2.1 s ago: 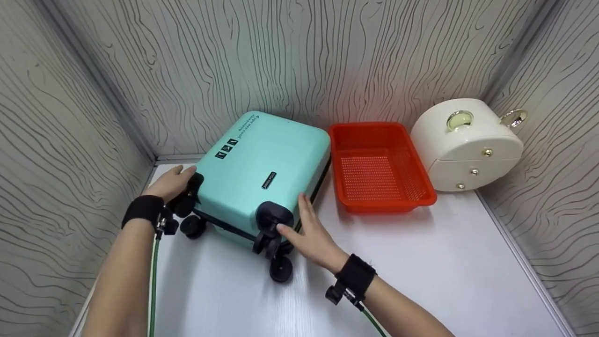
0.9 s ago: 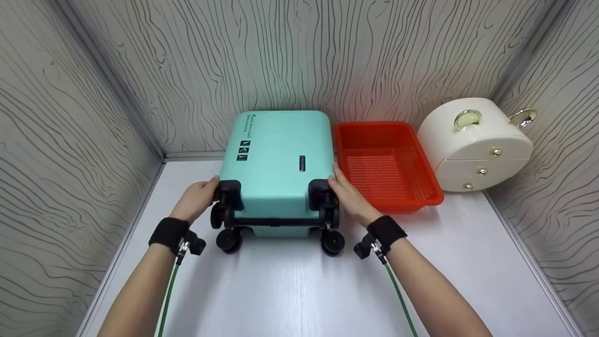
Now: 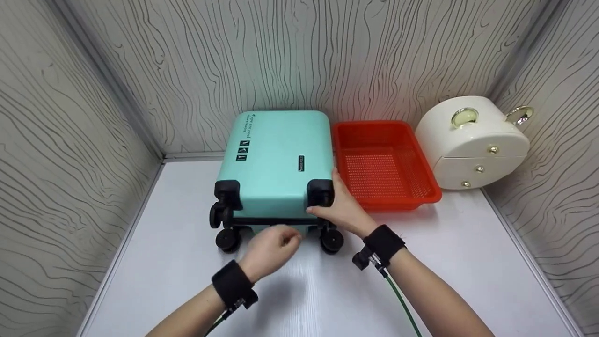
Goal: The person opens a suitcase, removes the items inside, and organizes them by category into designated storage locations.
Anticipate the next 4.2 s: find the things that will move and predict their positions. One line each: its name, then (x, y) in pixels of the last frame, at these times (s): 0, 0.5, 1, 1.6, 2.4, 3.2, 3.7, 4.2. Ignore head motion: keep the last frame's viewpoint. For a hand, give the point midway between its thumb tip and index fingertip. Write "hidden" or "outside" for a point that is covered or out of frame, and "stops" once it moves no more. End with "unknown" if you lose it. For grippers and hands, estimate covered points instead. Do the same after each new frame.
left hand: (309, 241) (341, 244) (333, 242) (328, 241) (324, 241) (300, 239) (270, 239) (238, 238)

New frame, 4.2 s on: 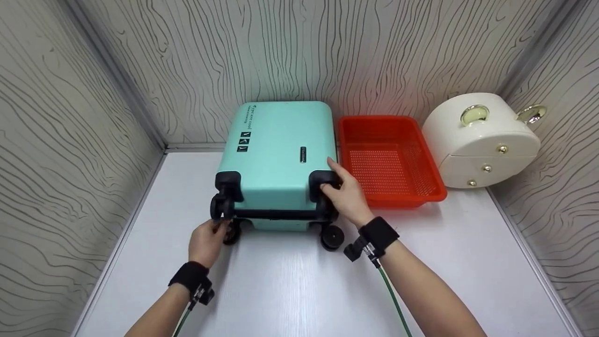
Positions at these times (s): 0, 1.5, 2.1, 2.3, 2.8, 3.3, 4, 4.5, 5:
mint green suitcase: (278, 164) (281, 165) (282, 165) (282, 165) (280, 164) (277, 160) (272, 154) (261, 151) (254, 151)
left hand: (238, 231) (220, 197) (270, 200) (282, 208) (285, 208) (277, 201) (259, 193) (240, 182) (232, 176)
right hand: (332, 179) (336, 183) (349, 193) (348, 194) (353, 192) (356, 183) (347, 171) (330, 218) (333, 227)

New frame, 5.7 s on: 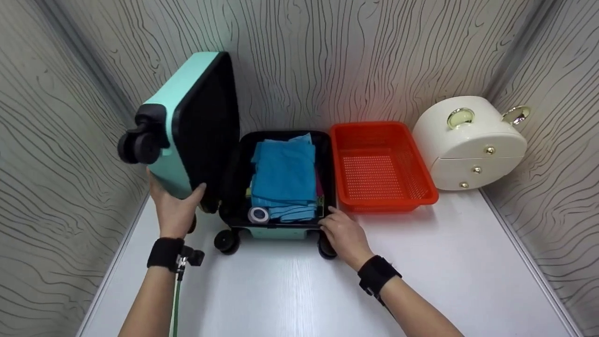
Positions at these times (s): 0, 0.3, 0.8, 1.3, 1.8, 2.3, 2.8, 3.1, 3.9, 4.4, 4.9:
mint green suitcase: (229, 164) (224, 165) (219, 171) (221, 175) (223, 179) (224, 182) (225, 182) (224, 182) (220, 183) stops
left hand: (186, 181) (174, 188) (158, 199) (158, 210) (167, 218) (167, 223) (171, 225) (172, 227) (157, 227) (254, 207) (288, 231)
right hand: (327, 234) (327, 234) (327, 234) (327, 234) (327, 235) (326, 234) (326, 234) (326, 234) (320, 232) (356, 208) (363, 220)

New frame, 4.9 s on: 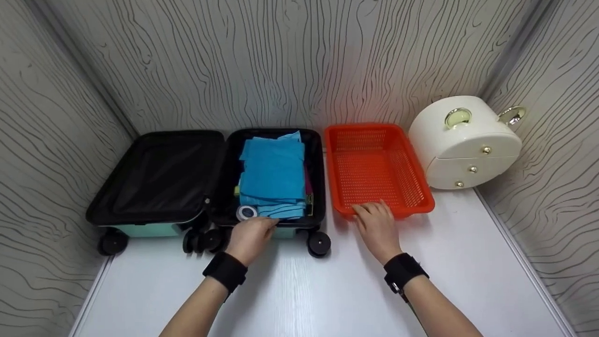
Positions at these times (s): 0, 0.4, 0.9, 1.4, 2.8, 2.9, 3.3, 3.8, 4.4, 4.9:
orange plastic basket: (376, 170) (375, 176) (375, 181) stops
left hand: (285, 232) (285, 232) (283, 235) (285, 234) (257, 186) (256, 191) (257, 192) (258, 195) (264, 189) (261, 187)
right hand: (360, 220) (358, 228) (355, 234) (353, 234) (311, 180) (312, 181) (312, 188) (306, 192) (311, 190) (310, 189)

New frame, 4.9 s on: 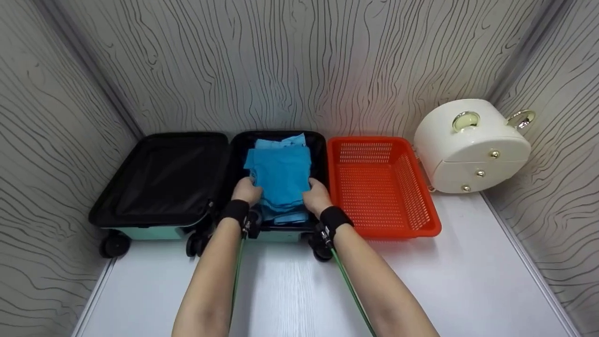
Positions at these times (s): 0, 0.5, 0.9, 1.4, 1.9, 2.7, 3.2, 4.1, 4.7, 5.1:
plain teal-blue folded garment: (281, 176) (290, 174) (318, 162) (371, 174) (376, 191) (375, 200) (374, 208) stops
light blue garment with striped trim: (286, 216) (286, 216) (286, 216) (286, 216) (286, 216) (286, 216) (286, 216) (281, 180) stops
left hand: (265, 190) (281, 178) (308, 167) (357, 178) (359, 193) (357, 189) (322, 171) (264, 181) (258, 195) (264, 192)
right hand: (315, 192) (319, 182) (348, 171) (395, 180) (400, 197) (398, 199) (368, 178) (321, 183) (311, 195) (311, 198)

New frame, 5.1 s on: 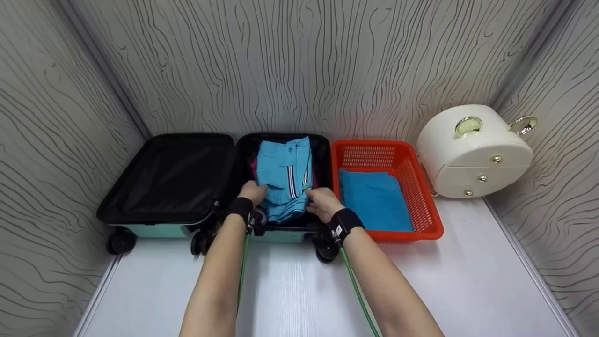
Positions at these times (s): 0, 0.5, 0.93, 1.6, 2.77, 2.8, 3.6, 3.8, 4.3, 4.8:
light blue garment with striped trim: (285, 180) (285, 178) (285, 178) (294, 168) (365, 174) (365, 176) (366, 185) stops
left hand: (268, 193) (271, 195) (267, 192) (274, 181) (346, 185) (347, 186) (352, 195) (352, 195) (337, 188) (311, 183)
right hand: (314, 199) (309, 209) (314, 202) (323, 189) (396, 198) (397, 199) (396, 206) (397, 211) (401, 203) (374, 188)

